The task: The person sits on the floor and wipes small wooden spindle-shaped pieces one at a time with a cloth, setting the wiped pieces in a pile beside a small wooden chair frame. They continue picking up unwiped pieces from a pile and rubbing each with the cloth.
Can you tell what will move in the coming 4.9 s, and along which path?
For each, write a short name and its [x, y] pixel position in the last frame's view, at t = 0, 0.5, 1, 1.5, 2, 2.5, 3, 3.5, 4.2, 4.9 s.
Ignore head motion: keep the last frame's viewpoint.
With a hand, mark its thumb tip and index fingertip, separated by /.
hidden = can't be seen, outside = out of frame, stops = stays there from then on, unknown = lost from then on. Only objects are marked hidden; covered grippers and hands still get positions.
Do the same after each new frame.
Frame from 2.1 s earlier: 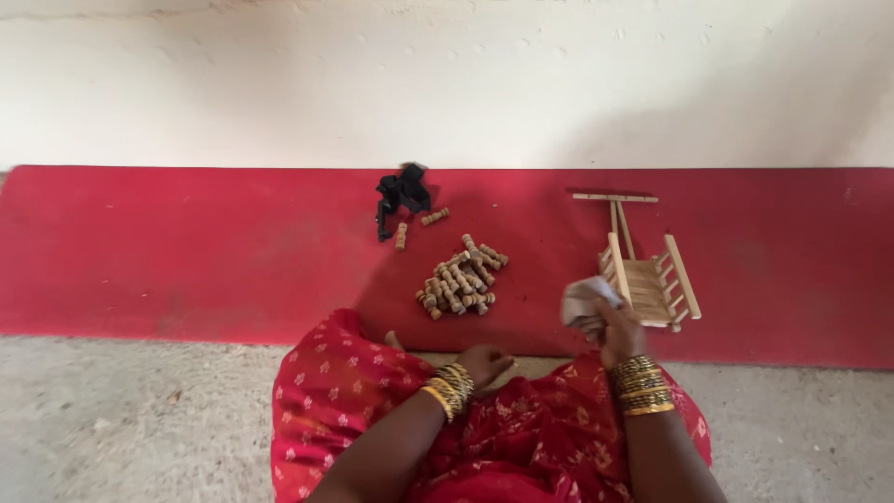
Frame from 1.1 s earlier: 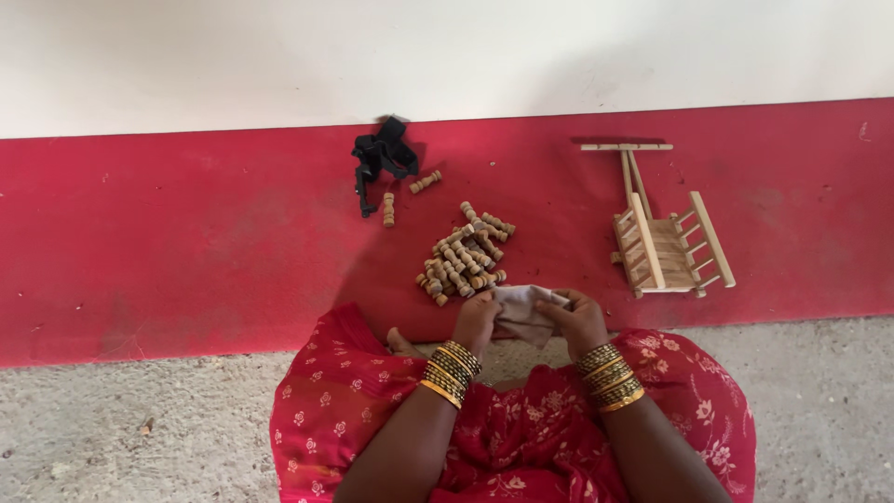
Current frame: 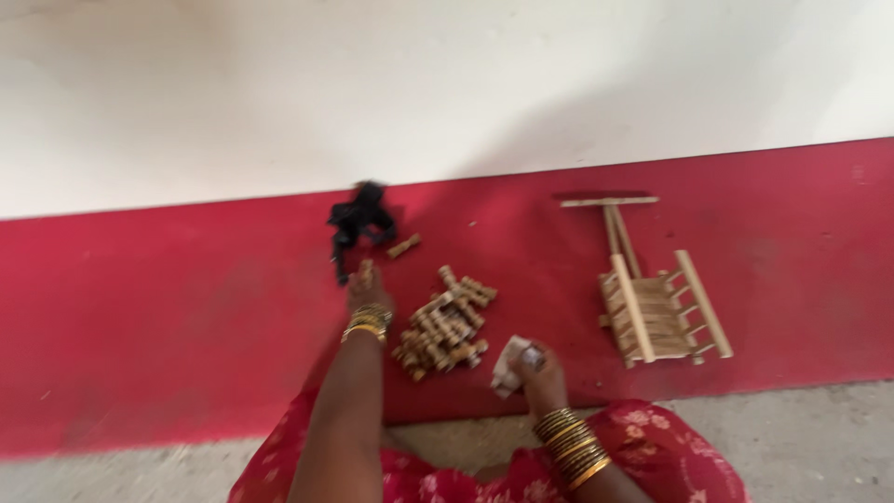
small whitish cloth: [513, 363] [514, 359] [512, 356] [505, 371] [501, 390] [504, 406] [526, 398] [507, 416] [481, 439] [509, 404]
turned wooden spindle: [367, 274] [374, 294] [443, 383] [484, 382] [497, 387] [499, 405] [489, 432] [488, 424] stops
left hand: [390, 290]/[374, 256] [371, 303]/[369, 305] [432, 371]/[446, 378] [478, 365]/[495, 378] [485, 366]/[499, 383] [487, 363]/[515, 375] [472, 364]/[518, 381] [468, 362]/[514, 380] [470, 368]/[478, 380] [499, 400]/[496, 357]
right hand: [515, 357]/[526, 342] [511, 361]/[516, 346] [511, 353]/[512, 341] [504, 378]/[510, 364] [503, 404]/[500, 376] [500, 418]/[499, 393] [519, 409]/[522, 387] [502, 423]/[505, 404] [481, 441]/[481, 421] [510, 417]/[509, 398]

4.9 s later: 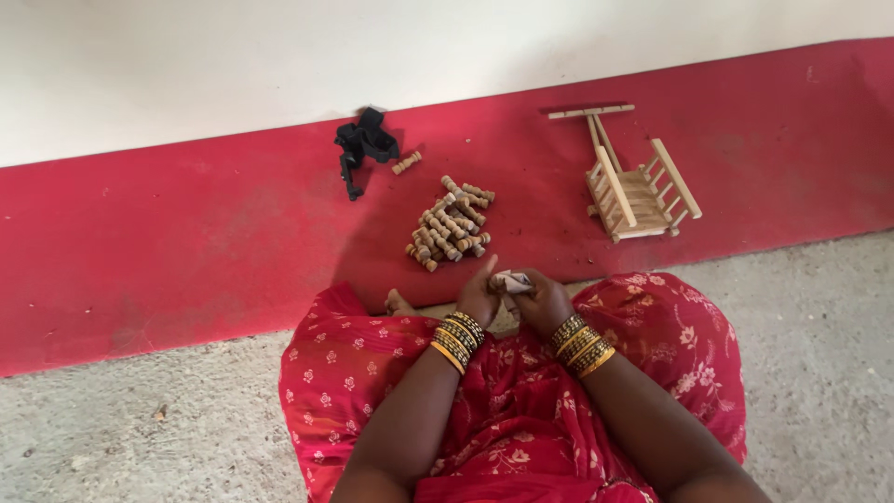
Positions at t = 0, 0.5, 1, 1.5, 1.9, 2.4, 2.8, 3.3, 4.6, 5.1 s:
small whitish cloth: [513, 282] [524, 274] [586, 224] [655, 198] [643, 201] [627, 204] [590, 226] [497, 284] [534, 270] [521, 280]
turned wooden spindle: [496, 284] [503, 289] [491, 284] [564, 243] [588, 240] stops
turned wooden spindle: [474, 240] [474, 240] [474, 240] [474, 240] [474, 240] [469, 234] [472, 245] [480, 282] [510, 274] [508, 276]
left hand: [503, 287]/[498, 253] [491, 299]/[490, 253] [499, 299]/[487, 268] [569, 267]/[547, 235] [579, 278]/[561, 235] [468, 256]/[464, 236] [473, 248]/[468, 244] [470, 269]/[480, 274] [518, 280]/[522, 266] [518, 287]/[519, 268]
right hand: [514, 292]/[512, 279] [515, 277]/[517, 280] [580, 209]/[575, 221] [653, 190]/[653, 183] [643, 191]/[639, 185] [627, 193]/[623, 192] [588, 219]/[583, 219] [503, 290]/[503, 275] [534, 276]/[531, 259] [534, 276]/[526, 266]

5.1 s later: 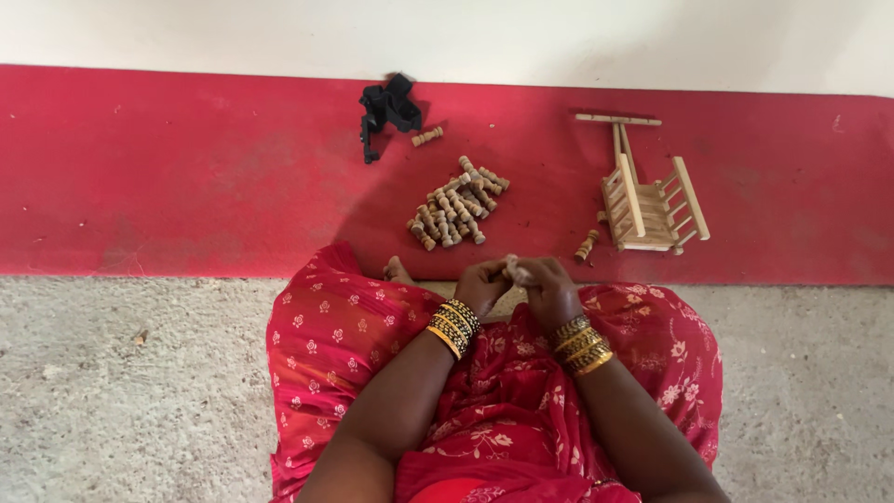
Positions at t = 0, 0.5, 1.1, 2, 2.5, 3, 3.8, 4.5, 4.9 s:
small whitish cloth: [520, 272] [516, 268] [655, 219] [654, 211] [637, 214] [618, 230] [532, 260] [520, 282] [523, 288]
turned wooden spindle: [508, 265] [503, 260] [505, 268] [579, 225] [581, 234] stops
turned wooden spindle: [472, 229] [472, 229] [472, 229] [472, 229] [481, 227] [490, 224] [514, 266] [502, 279] [494, 273]
left hand: [515, 280]/[518, 262] [508, 270]/[511, 258] [508, 283]/[498, 258] [577, 251]/[559, 222] [479, 247]/[476, 226] [492, 226]/[480, 218] [513, 277]/[510, 250] [492, 249]/[511, 263] [485, 247]/[504, 262]
right hand: [533, 271]/[526, 260] [525, 274]/[519, 261] [653, 213]/[652, 211] [657, 208]/[658, 200] [639, 209]/[638, 203] [618, 222]/[616, 218] [526, 268]/[529, 264] [520, 287]/[511, 273] [516, 293]/[513, 284]

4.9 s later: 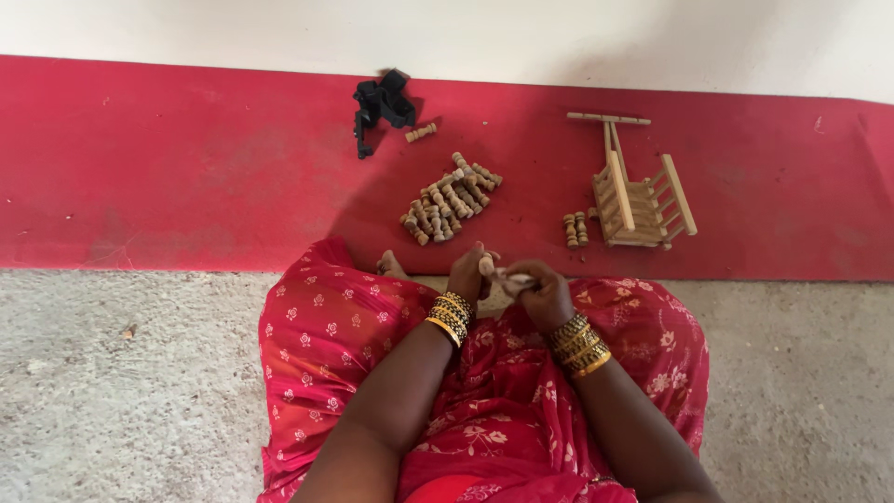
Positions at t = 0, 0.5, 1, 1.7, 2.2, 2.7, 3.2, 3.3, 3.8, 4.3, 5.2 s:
small whitish cloth: [514, 284] [514, 267] [503, 284] [504, 280] [504, 276] [598, 215] [611, 217] [611, 216] [599, 215] [593, 226] [500, 264]
turned wooden spindle: [486, 268] [496, 267] [494, 276] [495, 269] [494, 268] [495, 264] [558, 240] stops
turned wooden spindle: [422, 217] [422, 217] [422, 217] [422, 217] [422, 217] [422, 217] [422, 217] [422, 217] [421, 210] [420, 204] [489, 257]
left hand: [477, 243]/[495, 258] [483, 249]/[492, 264] [481, 247]/[503, 263] [465, 246]/[502, 256] [455, 243]/[504, 257] [502, 270]/[490, 251] [556, 261]/[543, 225] [548, 267]/[537, 230] [441, 246]/[412, 206] [414, 214]/[407, 207] [464, 236]/[493, 250]
right hand: [507, 288]/[505, 279] [520, 269]/[514, 260] [506, 289]/[500, 269] [509, 277]/[501, 272] [504, 279]/[497, 269] [590, 210]/[589, 205] [607, 210]/[608, 201] [607, 210]/[608, 199] [595, 210]/[594, 200] [588, 222]/[588, 212] [501, 264]/[502, 251]

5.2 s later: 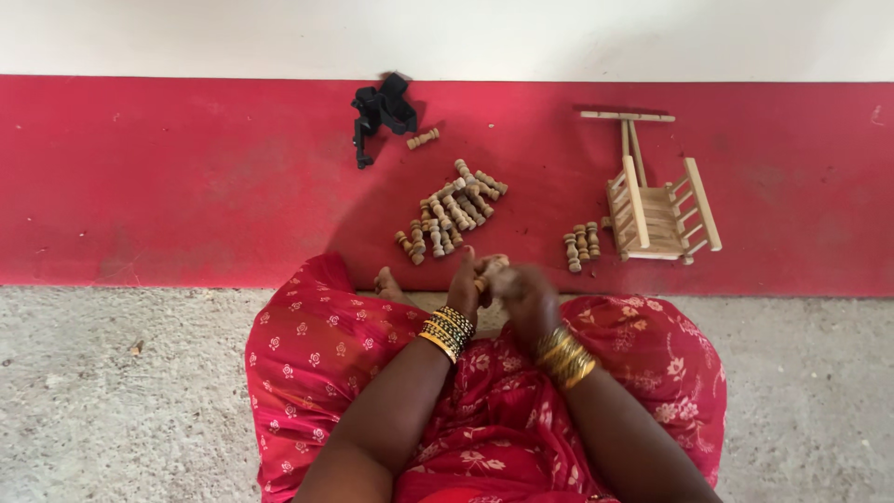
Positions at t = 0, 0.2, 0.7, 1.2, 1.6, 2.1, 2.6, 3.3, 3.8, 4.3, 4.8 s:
small whitish cloth: [501, 281] [495, 289] [523, 272] [498, 295] [520, 275] [511, 304] [538, 288] [622, 236] [625, 232] [615, 234] [610, 245]
turned wooden spindle: [487, 275] [492, 268] [496, 284] [499, 294] [500, 301] [498, 291] [483, 284] [569, 254] [575, 247] stops
turned wooden spindle: [409, 247] [409, 247] [409, 247] [409, 247] [409, 247] [409, 247] [409, 247] [409, 247] [409, 247] [409, 247] [446, 258]
left hand: [466, 249]/[498, 262] [466, 247]/[502, 257] [475, 249]/[513, 265] [467, 252]/[507, 270] [487, 274]/[513, 293] [495, 276]/[496, 269] [481, 272]/[474, 258] [564, 292]/[559, 233] [563, 270]/[561, 226] [447, 253]/[428, 224] [412, 255]/[388, 234]
right hand: [503, 281]/[503, 267] [498, 289]/[499, 272] [514, 281]/[516, 273] [500, 288]/[495, 286] [521, 279]/[522, 270] [521, 307]/[504, 296] [544, 289]/[534, 284] [623, 240]/[624, 221] [623, 237]/[625, 219] [613, 238]/[615, 222] [608, 245]/[609, 233]

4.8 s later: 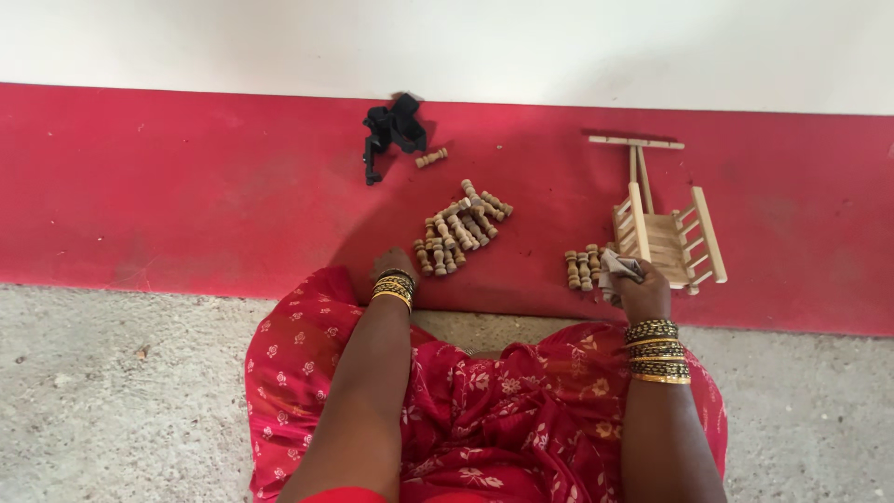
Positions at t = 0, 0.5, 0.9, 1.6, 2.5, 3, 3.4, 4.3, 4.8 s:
small whitish cloth: [616, 271] [539, 289] [529, 301] [519, 315] [524, 300] [532, 300] [524, 303] [624, 264] [618, 260]
turned wooden spindle: [447, 278] [484, 291] [490, 295] [481, 301] [492, 323] [504, 312] [502, 301] [555, 272] [566, 274]
left hand: [417, 271]/[394, 250] [503, 300]/[480, 283] [491, 281]/[493, 277] [490, 269]/[497, 284] [498, 275]/[525, 296] [522, 321]/[528, 304] [519, 314]/[529, 306] [557, 291]/[537, 258] [489, 286]/[475, 253]
right hand: [614, 271]/[615, 259] [538, 288]/[536, 276] [525, 307]/[521, 290] [528, 327]/[520, 316] [534, 307]/[528, 294] [540, 301]/[534, 292] [536, 310]/[530, 293] [615, 270]/[629, 252] [607, 269]/[616, 246]

